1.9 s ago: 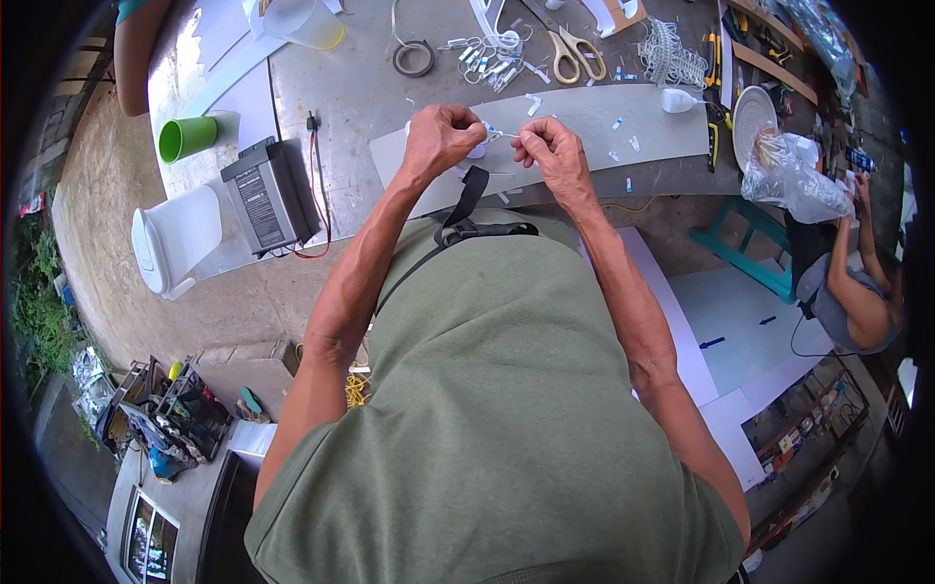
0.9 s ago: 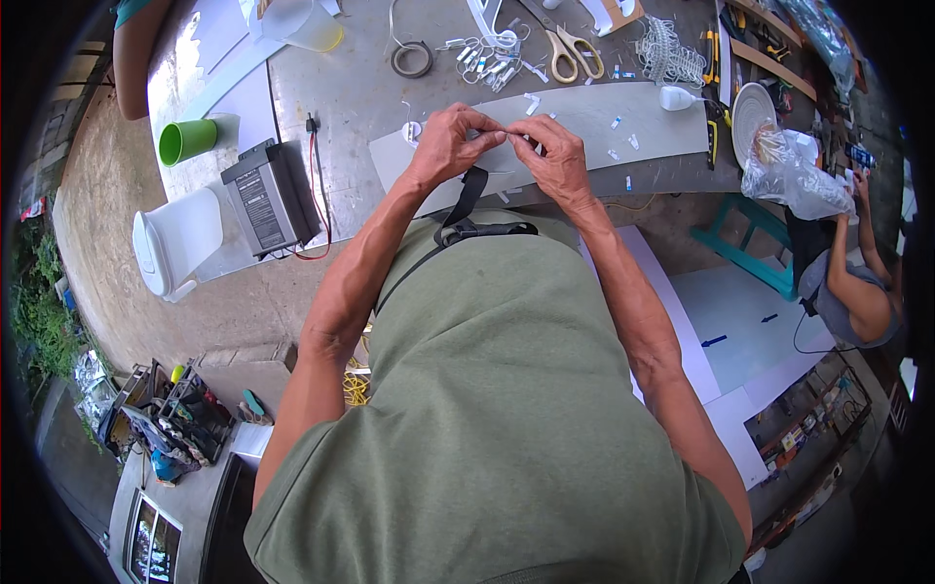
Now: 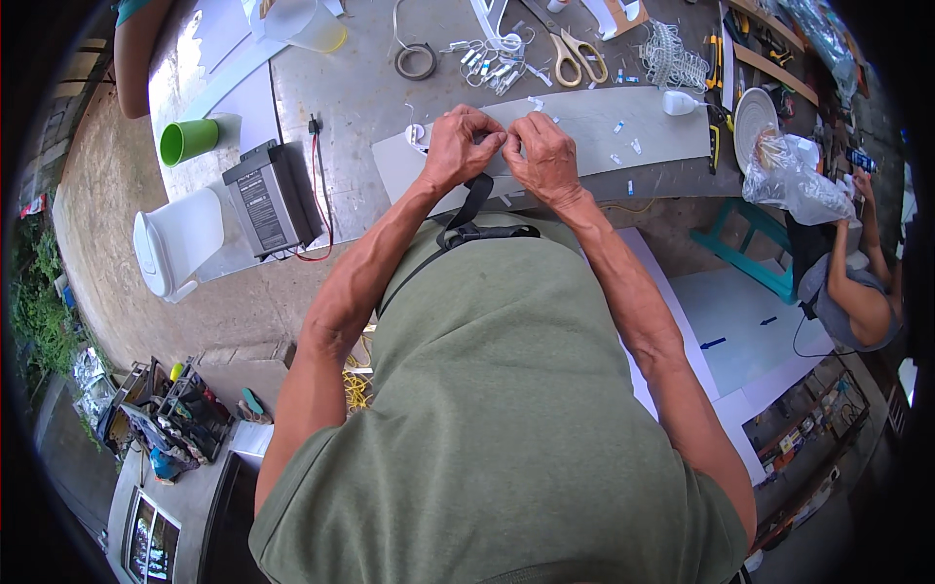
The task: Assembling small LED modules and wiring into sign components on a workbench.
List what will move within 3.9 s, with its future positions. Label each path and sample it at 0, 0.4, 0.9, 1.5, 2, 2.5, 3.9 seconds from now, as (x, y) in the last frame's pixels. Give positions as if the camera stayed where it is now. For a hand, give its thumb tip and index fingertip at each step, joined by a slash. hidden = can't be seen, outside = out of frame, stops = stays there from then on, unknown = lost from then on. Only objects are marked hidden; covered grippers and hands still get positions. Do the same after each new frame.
white sign letter with LED wiring: (427, 143) (425, 147) (424, 145) (425, 142) (461, 155) (459, 160) (455, 160)
left hand: (502, 138)/(499, 128) (502, 137)/(503, 122) (500, 143)/(493, 88) (506, 144)/(503, 130) (494, 119)/(494, 118) (495, 125)/(493, 121) (427, 110)/(429, 91)
right hand: (514, 136)/(518, 133) (601, 109)/(604, 105) (515, 144)/(513, 138) (511, 150)/(513, 150) (512, 121)/(503, 103) (505, 131)/(508, 124) (604, 119)/(599, 114)

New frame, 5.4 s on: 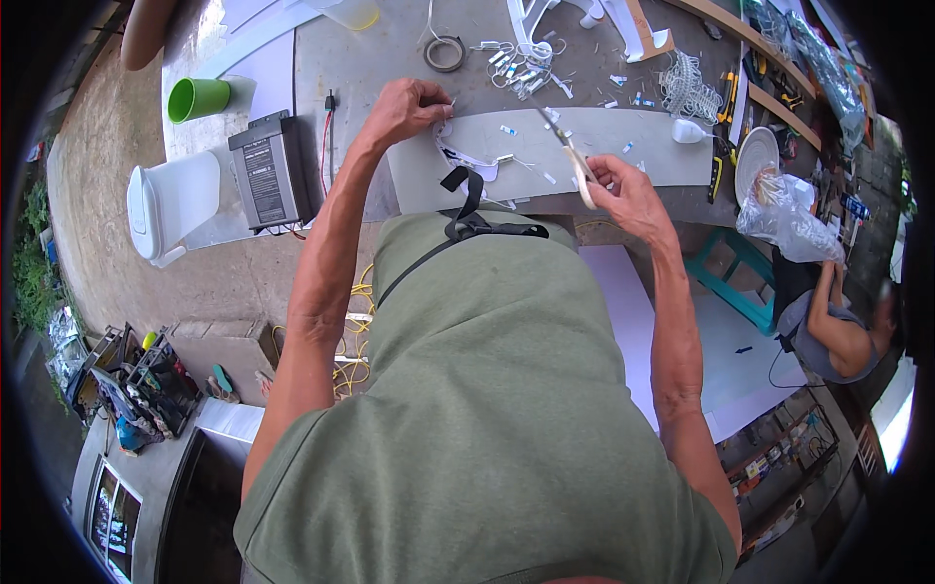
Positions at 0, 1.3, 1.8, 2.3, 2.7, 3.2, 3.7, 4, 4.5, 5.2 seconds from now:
cream-handled scissors: (574, 158) (502, 145) (501, 143) (502, 141) (535, 139) (584, 166) (545, 201) (541, 194) stops
white sign letter with LED wiring: (463, 158) (459, 154) (458, 154) (454, 156) (451, 163) (466, 150) (474, 142) stops
short white wire piece: hidden (451, 101) (451, 103) (450, 105) (413, 58) stops
left hand: (448, 111)/(446, 103) (448, 106)/(449, 101) (449, 105)/(448, 100) (447, 105)/(445, 101) (407, 95)/(389, 67) (435, 176)/(438, 145) (475, 161)/(481, 148) (480, 160)/(487, 150) stops
right hand: (585, 186)/(585, 167) (524, 165)/(526, 146) (522, 161)/(523, 144) (524, 158)/(526, 146) (558, 160)/(558, 147) (586, 188)/(582, 179) (562, 231)/(570, 209) (556, 222)/(563, 201) (557, 217)/(560, 198) (558, 214)/(560, 199)

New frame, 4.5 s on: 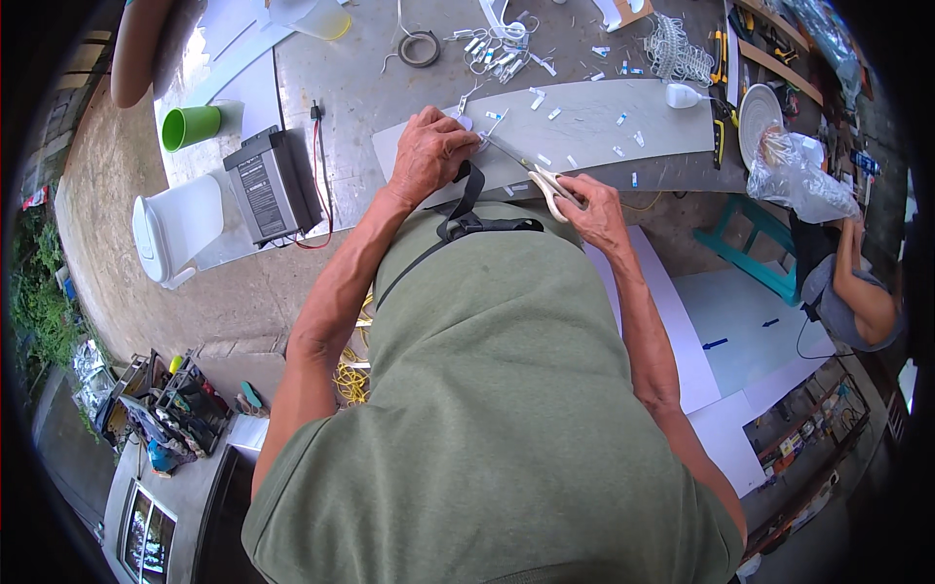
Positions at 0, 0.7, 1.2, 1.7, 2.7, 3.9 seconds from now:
cream-handled scissors: (538, 177) (538, 176) (580, 141) (607, 113) stops
white sign letter with LED wiring: (463, 128) (463, 128) (459, 139) (454, 138) (462, 128) (454, 147)
left hand: (470, 150)/(477, 141) (471, 152)/(479, 140) (443, 132)/(446, 113) (448, 155)/(443, 124) (462, 147)/(457, 121) (407, 53)/(394, 47)
right hand: (558, 200)/(559, 180) (559, 196)/(559, 181) (595, 169)/(599, 156) (542, 124)/(541, 108) (469, 96)/(469, 94) (526, 128)/(523, 128)

